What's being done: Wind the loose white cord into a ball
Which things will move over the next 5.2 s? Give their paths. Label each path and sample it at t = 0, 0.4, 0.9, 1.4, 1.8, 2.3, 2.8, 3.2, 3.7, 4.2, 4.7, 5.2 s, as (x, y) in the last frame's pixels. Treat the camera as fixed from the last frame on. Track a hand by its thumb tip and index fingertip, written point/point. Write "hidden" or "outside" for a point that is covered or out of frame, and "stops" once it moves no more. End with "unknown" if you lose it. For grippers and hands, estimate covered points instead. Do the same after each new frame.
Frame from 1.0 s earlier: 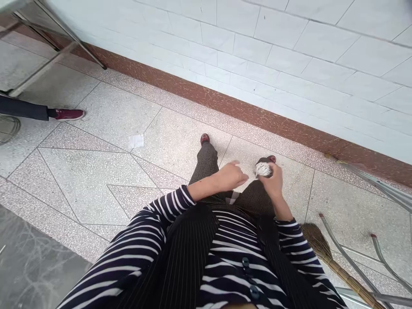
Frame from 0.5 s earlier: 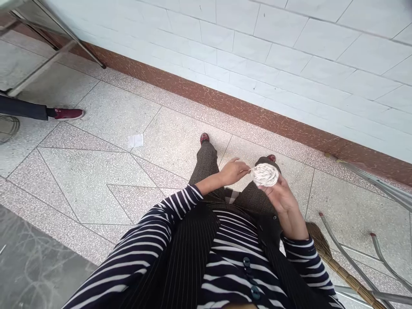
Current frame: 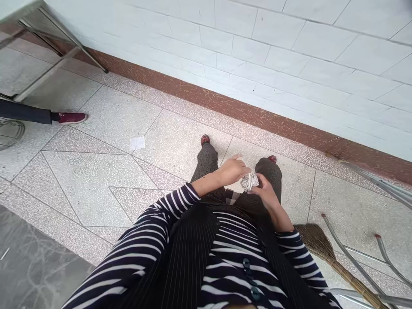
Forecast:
white cord ball: (264, 177) (262, 178) (260, 180) (285, 164) (252, 184) (252, 184) (259, 174) (260, 182) (259, 170) (250, 188) (284, 155) (255, 183)
left hand: (247, 174)/(248, 176) (248, 179)/(247, 183) (257, 178)/(254, 180) (251, 185)/(247, 191) (251, 173)/(249, 176) (246, 182)/(250, 182) (248, 182)/(246, 184) (245, 174)/(246, 177) (249, 185)/(246, 186) (246, 174)/(245, 177) (249, 175)/(247, 179) (247, 166)/(247, 168)

